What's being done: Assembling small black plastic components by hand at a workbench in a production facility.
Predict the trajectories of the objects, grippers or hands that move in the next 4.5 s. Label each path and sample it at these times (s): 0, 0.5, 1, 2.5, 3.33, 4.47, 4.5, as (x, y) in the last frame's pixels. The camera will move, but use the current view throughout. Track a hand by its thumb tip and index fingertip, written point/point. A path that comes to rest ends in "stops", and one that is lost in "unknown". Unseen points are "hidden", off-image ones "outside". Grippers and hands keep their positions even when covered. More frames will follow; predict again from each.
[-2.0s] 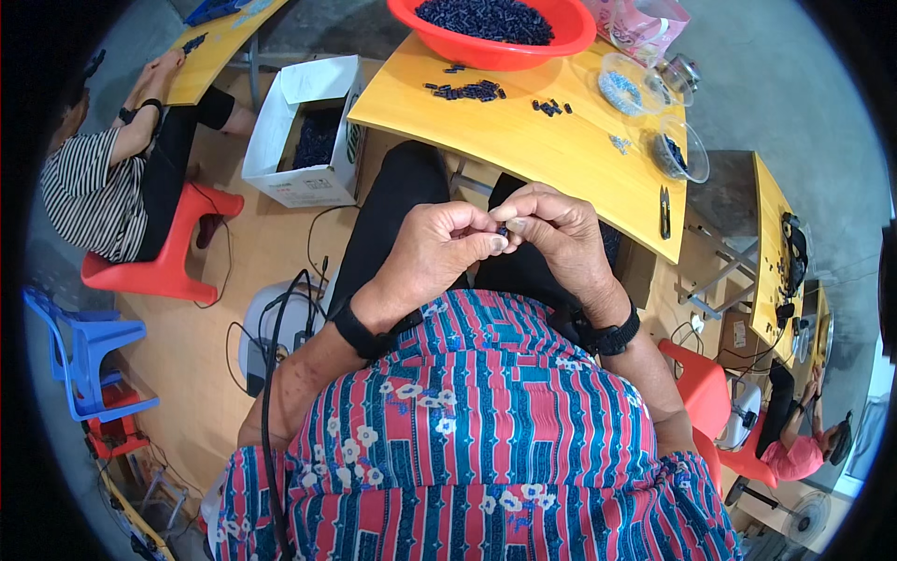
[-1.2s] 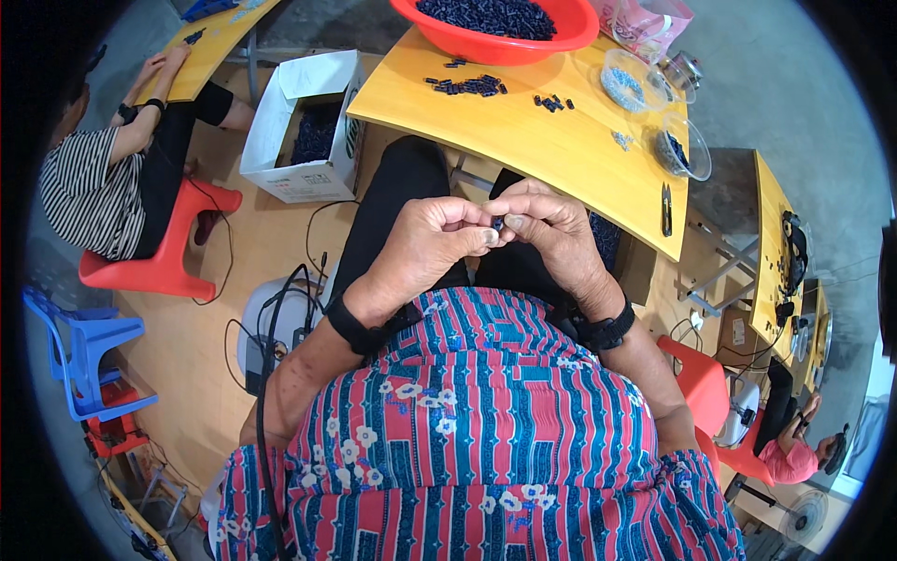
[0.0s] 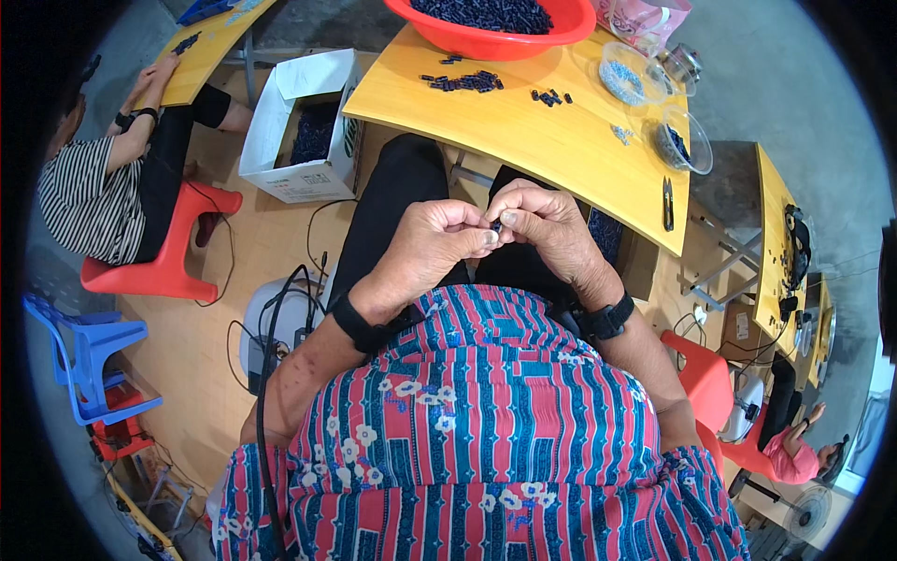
small black plastic component: (496, 226) (509, 189) (521, 148) hidden hidden (511, 152) (512, 154)
left hand: (491, 235)/(496, 232) (506, 198)/(508, 194) (511, 153)/(510, 145) (506, 154)/(505, 140) (508, 162)/(504, 138) (507, 160)/(505, 159) (508, 162)/(506, 162)
right hand: (502, 214)/(489, 221) (517, 184)/(508, 185) (529, 150)/(523, 147) (468, 122)/(461, 112) (446, 153)/(452, 117) (533, 161)/(526, 136) (530, 169)/(524, 141)

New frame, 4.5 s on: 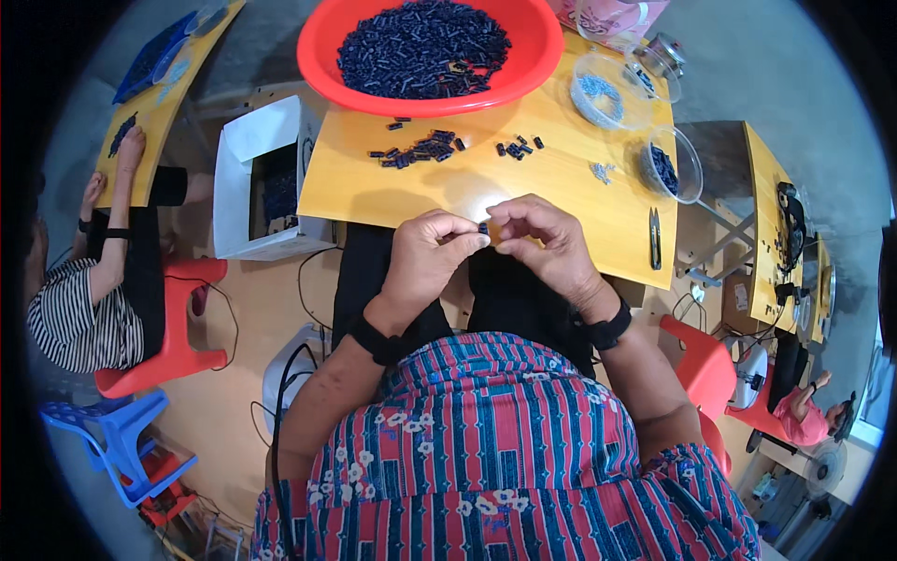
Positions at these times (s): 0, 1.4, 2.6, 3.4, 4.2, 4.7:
small black plastic component: (538, 142) (538, 142) (546, 162) (524, 199) (478, 248) (479, 257)
left hand: (480, 241)/(478, 238) (438, 269)/(445, 258) (429, 275)/(436, 265) (465, 266)/(475, 255) (471, 255)/(475, 246) (471, 261)/(476, 253)
right hand: (505, 243)/(495, 215) (665, 174)/(674, 155) (554, 164)/(554, 162) (531, 205)/(533, 198) (485, 255)/(480, 240) (486, 257)/(476, 246)

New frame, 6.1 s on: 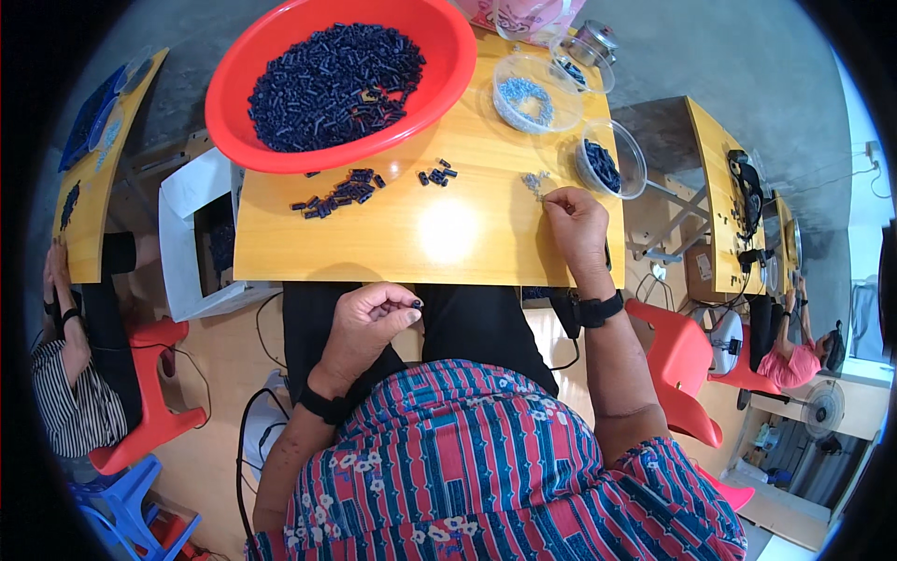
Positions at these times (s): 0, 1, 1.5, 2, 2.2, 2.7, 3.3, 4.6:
right hand: (552, 203)/(552, 198) (553, 211)/(555, 212) (476, 260)/(467, 255) (427, 301)/(416, 298) (427, 301)/(417, 299) (426, 307)/(418, 303) (431, 306)/(419, 298) (452, 162)/(447, 156)

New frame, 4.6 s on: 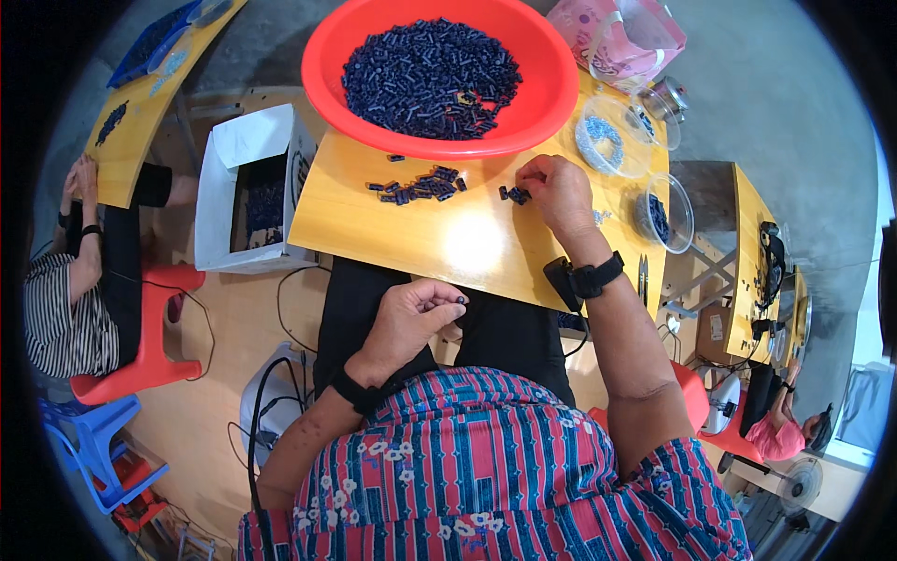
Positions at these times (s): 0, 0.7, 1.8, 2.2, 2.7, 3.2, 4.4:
small black plastic component: (462, 300) (463, 304) (476, 325) (475, 324) (467, 324) (472, 314) (492, 266)
left hand: (459, 310)/(463, 303) (462, 315)/(465, 308) (472, 335)/(475, 328) (471, 337)/(473, 330) (467, 337)/(468, 332) (464, 329)/(466, 320) (489, 278)/(488, 271)
right hand: (527, 181)/(523, 175) (560, 201)/(550, 193) (483, 314)/(473, 304) (481, 316)/(472, 306) (477, 323)/(467, 314) (483, 316)/(467, 306) (497, 271)/(497, 263)

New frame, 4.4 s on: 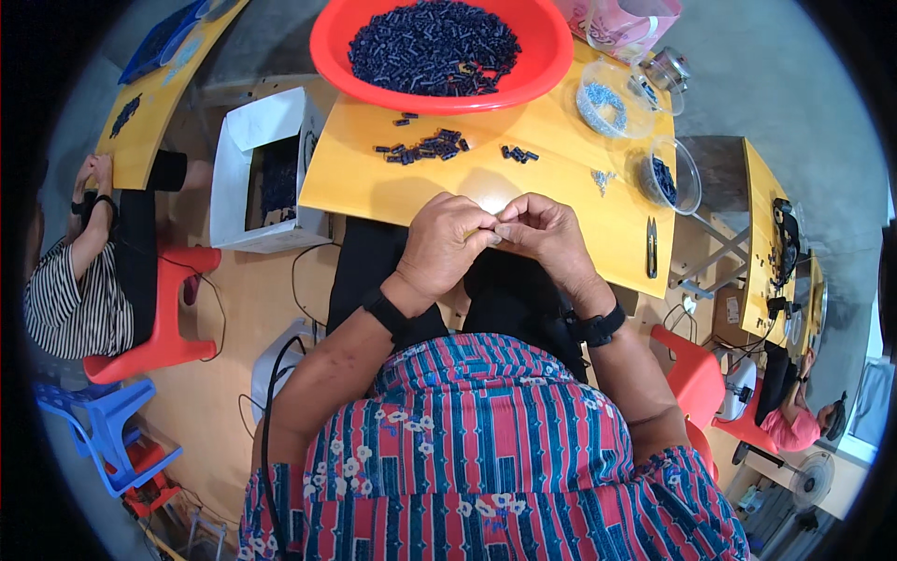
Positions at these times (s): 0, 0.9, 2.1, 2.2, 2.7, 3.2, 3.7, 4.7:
small black plastic component: (496, 224) hidden hidden hidden hidden (480, 234) (492, 259) (652, 159)
left hand: (493, 236)/(492, 229) (483, 236)/(476, 213) (488, 244)/(482, 219) (490, 241)/(486, 216) (492, 226)/(488, 204) (478, 245)/(472, 242) (480, 266)/(483, 260) (454, 275)/(463, 267)
right hand: (501, 229)/(501, 221) (435, 255)/(429, 205) (429, 279)/(422, 211) (424, 279)/(421, 210) (423, 274)/(421, 209) (505, 249)/(499, 220) (493, 274)/(491, 246) (643, 184)/(651, 167)

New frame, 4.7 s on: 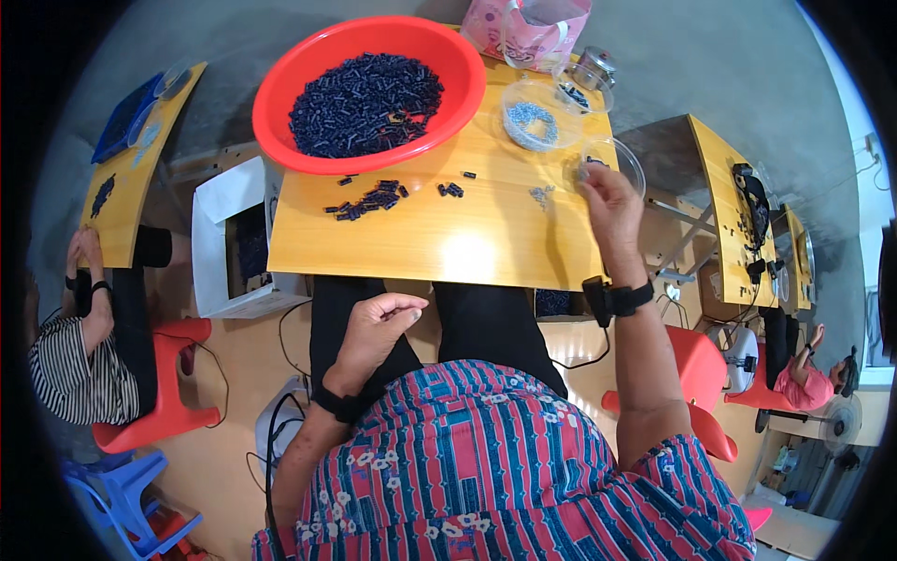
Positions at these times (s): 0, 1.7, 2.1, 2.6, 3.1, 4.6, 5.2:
small black plastic component: (469, 175) (449, 259) (426, 285) (426, 289) (431, 294) (442, 294) (441, 303)
left hand: (415, 314)/(423, 304) (434, 302)/(438, 284) (428, 292)/(430, 290) (418, 290)/(433, 291) (425, 302)/(429, 293) (437, 303)/(442, 299) (441, 311)/(444, 312)
right hand: (582, 187)/(586, 169) (459, 261)/(459, 253) (438, 280)/(440, 271) (438, 289)/(433, 279) (436, 297)/(435, 289) (532, 226)/(530, 224) (456, 295)/(455, 287)

